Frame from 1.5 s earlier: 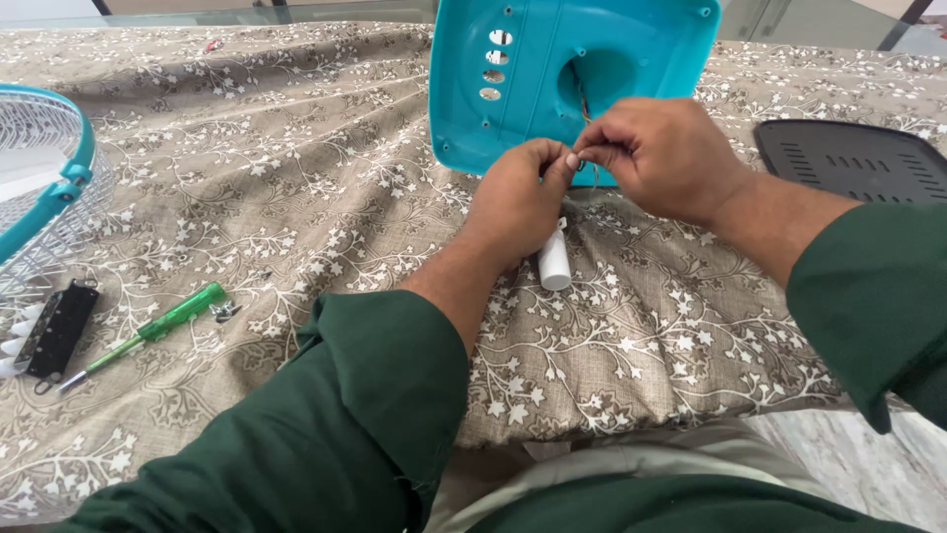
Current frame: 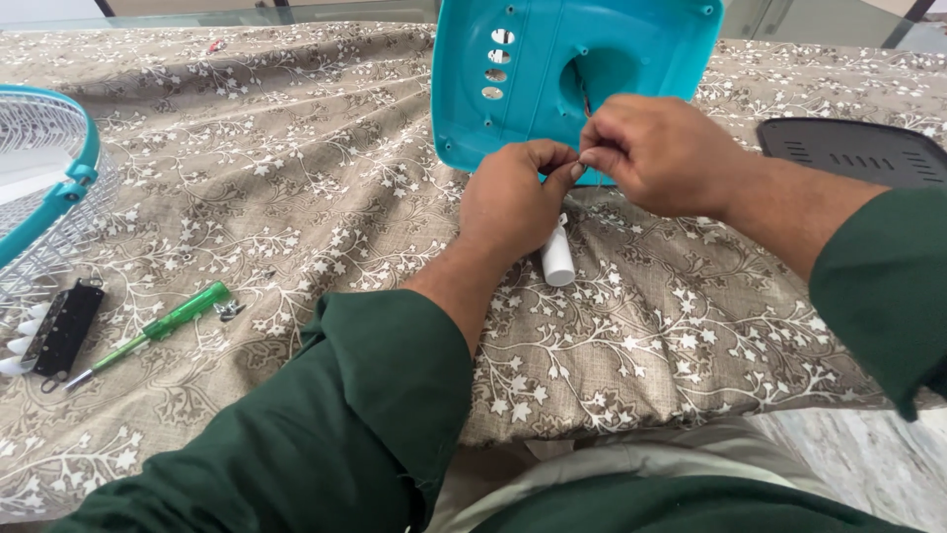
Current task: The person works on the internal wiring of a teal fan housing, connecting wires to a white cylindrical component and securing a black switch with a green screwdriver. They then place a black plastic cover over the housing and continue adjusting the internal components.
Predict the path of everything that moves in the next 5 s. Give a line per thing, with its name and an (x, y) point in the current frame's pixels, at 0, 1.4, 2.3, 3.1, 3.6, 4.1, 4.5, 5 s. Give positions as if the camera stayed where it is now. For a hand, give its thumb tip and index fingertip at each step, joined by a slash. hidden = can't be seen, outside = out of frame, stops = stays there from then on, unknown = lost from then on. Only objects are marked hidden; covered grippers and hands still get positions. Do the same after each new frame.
bunch of thin fan wires: (587, 110) (595, 122) (598, 122) (600, 113) (601, 142) (599, 107) (602, 129) (599, 128)
left hand: (581, 170)/(573, 165) (585, 167)/(576, 164) (588, 172)/(582, 170) (591, 177)/(584, 177) (590, 173)/(585, 173) (595, 174)/(590, 174) (595, 183)/(587, 176) (567, 142)/(567, 131)
right hand: (587, 162)/(595, 149) (602, 142)/(598, 165) (605, 159)/(616, 183) (597, 169)/(603, 167) (621, 162)/(600, 135) (591, 167)/(604, 156) (606, 145)/(617, 176) (615, 220)/(644, 236)

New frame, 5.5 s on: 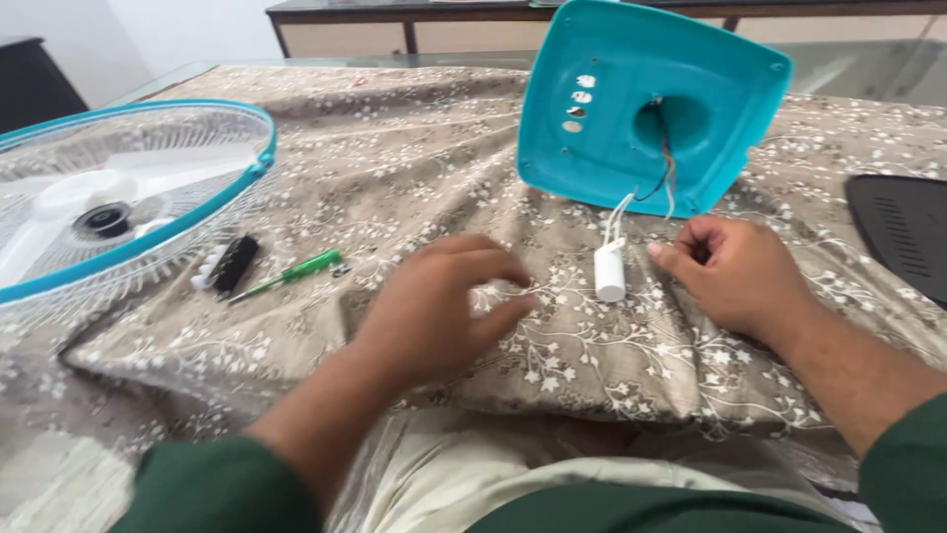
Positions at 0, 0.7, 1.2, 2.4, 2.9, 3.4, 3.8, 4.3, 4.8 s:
small metal screw: hidden hidden hidden hidden (353, 282) (381, 241) (572, 228) hidden hidden
left hand: (527, 302)/(521, 286) (326, 277)/(317, 260) (341, 285)/(326, 264) (325, 299)/(315, 267) (343, 285)/(337, 279) (382, 230)/(390, 244) (544, 252)/(532, 253) (633, 290)/(589, 251) (363, 262)/(359, 249)
right hand: (656, 255)/(685, 268) (467, 300)/(479, 270) (377, 280)/(386, 273) (373, 296)/(383, 275) (377, 285)/(388, 263) (383, 252)/(387, 229) (578, 241)/(579, 231) (718, 269)/(727, 261) (705, 273)/(705, 262)

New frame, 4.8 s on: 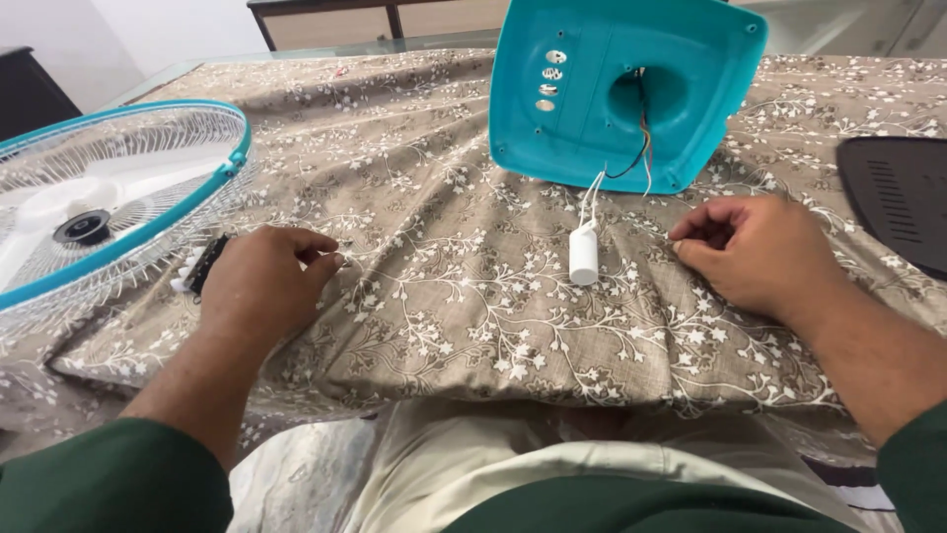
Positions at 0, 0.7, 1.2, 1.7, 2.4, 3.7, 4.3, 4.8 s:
white cylindrical capacitor: (583, 256) (583, 256) (589, 249) (596, 243) (600, 104) (607, 91) stops
small metal screw: hidden hidden (635, 233) hidden hidden hidden (638, 73) (639, 67)
left hand: (334, 263)/(331, 250) (374, 242)/(363, 239) (640, 224)/(633, 213) (628, 259)/(549, 230) (606, 119)/(610, 77) (602, 94)/(595, 66) (596, 84)/(588, 67) (596, 79)/(590, 63)
right hand: (683, 252)/(683, 240) (675, 257)/(684, 245) (648, 250)/(638, 230) (704, 243)/(723, 243) (701, 241)/(713, 240) (660, 93)/(667, 89) (640, 82)/(643, 76) (638, 76)/(646, 71)

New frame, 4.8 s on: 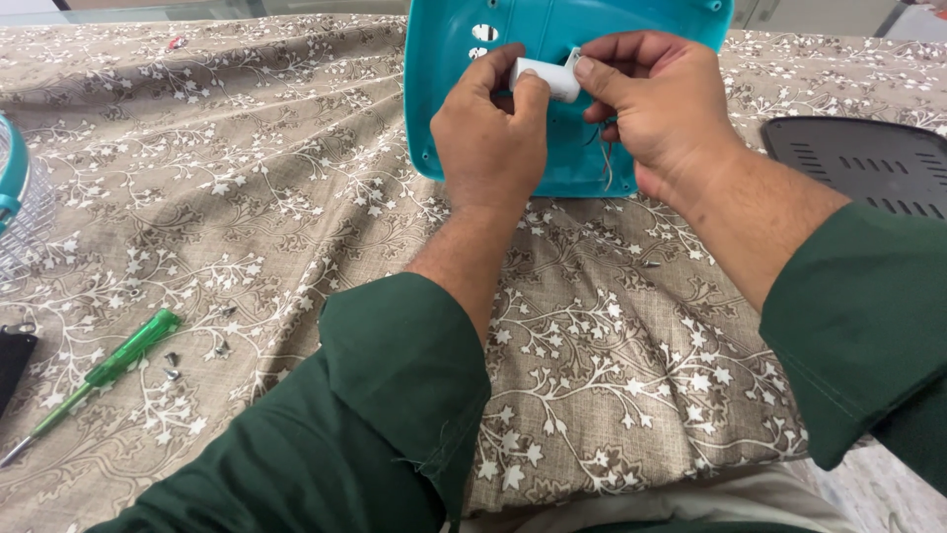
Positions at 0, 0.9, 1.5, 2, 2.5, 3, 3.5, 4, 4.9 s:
white cylindrical capacitor: (546, 80) (551, 77) (568, 105) (592, 124) (606, 152) (568, 101) (558, 95) (549, 103) (549, 85)
left hand: (527, 71)/(515, 50) (530, 69)/(518, 46) (571, 108)/(558, 82) (617, 132)/(594, 107) (620, 162)/(599, 143) (568, 106)/(552, 72) (536, 75)/(520, 69) (543, 102)/(526, 80) (541, 78)/(525, 63)
right hand: (576, 67)/(583, 61) (577, 58)/(584, 49) (601, 89)/(602, 84) (628, 102)/(641, 89) (633, 123)/(643, 121) (623, 160)/(617, 166) (588, 187)/(592, 178) (598, 176)/(602, 169) (581, 71)/(583, 63)

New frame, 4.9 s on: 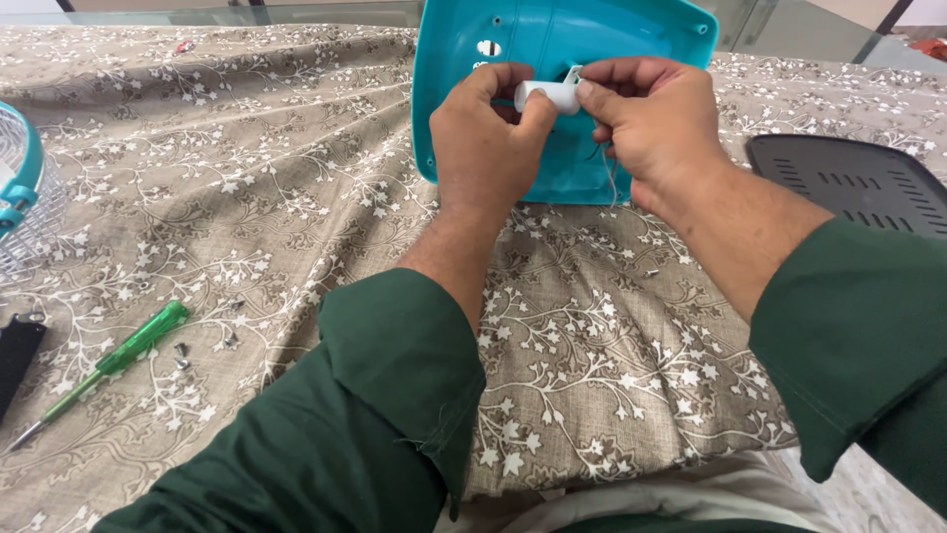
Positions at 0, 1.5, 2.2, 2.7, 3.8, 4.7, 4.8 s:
green screwdriver: (104, 367) (104, 367) (104, 367) (104, 367) (83, 371) (593, 192) (613, 176)
left hand: (540, 90)/(525, 75) (537, 86)/(522, 67) (538, 93)/(519, 68) (530, 95)/(510, 54) (50, 415)/(59, 382) (544, 193)/(552, 103) (546, 125)/outside
right hand: (578, 84)/(580, 76) (574, 70)/(570, 64) (574, 90)/(601, 45) (552, 237)/(561, 227) (533, 263)/(545, 256) (634, 196)/(621, 216) (646, 189)/(629, 188)

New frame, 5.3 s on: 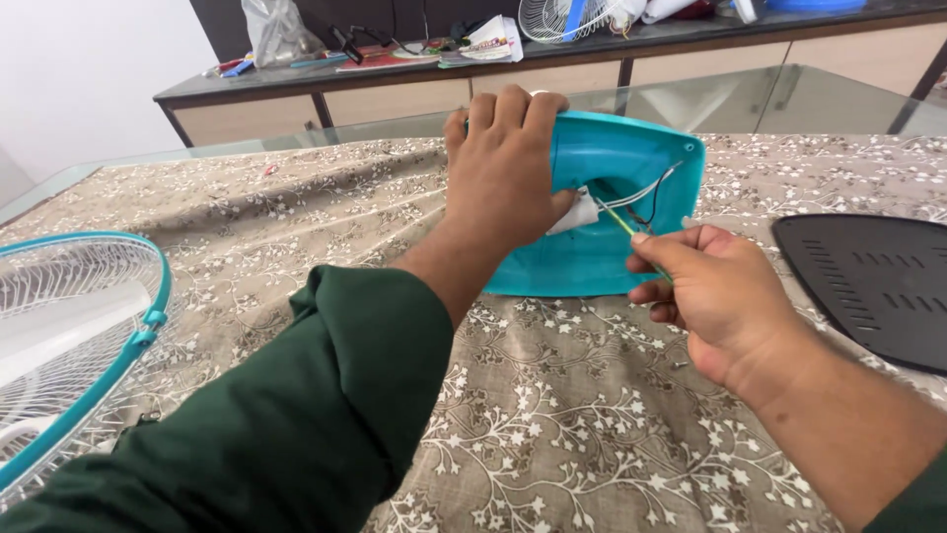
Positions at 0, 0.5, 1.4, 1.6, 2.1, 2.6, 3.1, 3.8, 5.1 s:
green screwdriver: (636, 237) (625, 243) (609, 232) (610, 230) (608, 225) (601, 223) (597, 225) (599, 232) (604, 257)
right hand: (641, 241)/(655, 250) (628, 236)/(623, 240) (615, 221)/(600, 235) (603, 205)/(602, 231) (611, 198)/(601, 224) (596, 204)/(578, 212) (595, 206)/(581, 214) (588, 196)/(582, 213) (591, 201)/(588, 209)

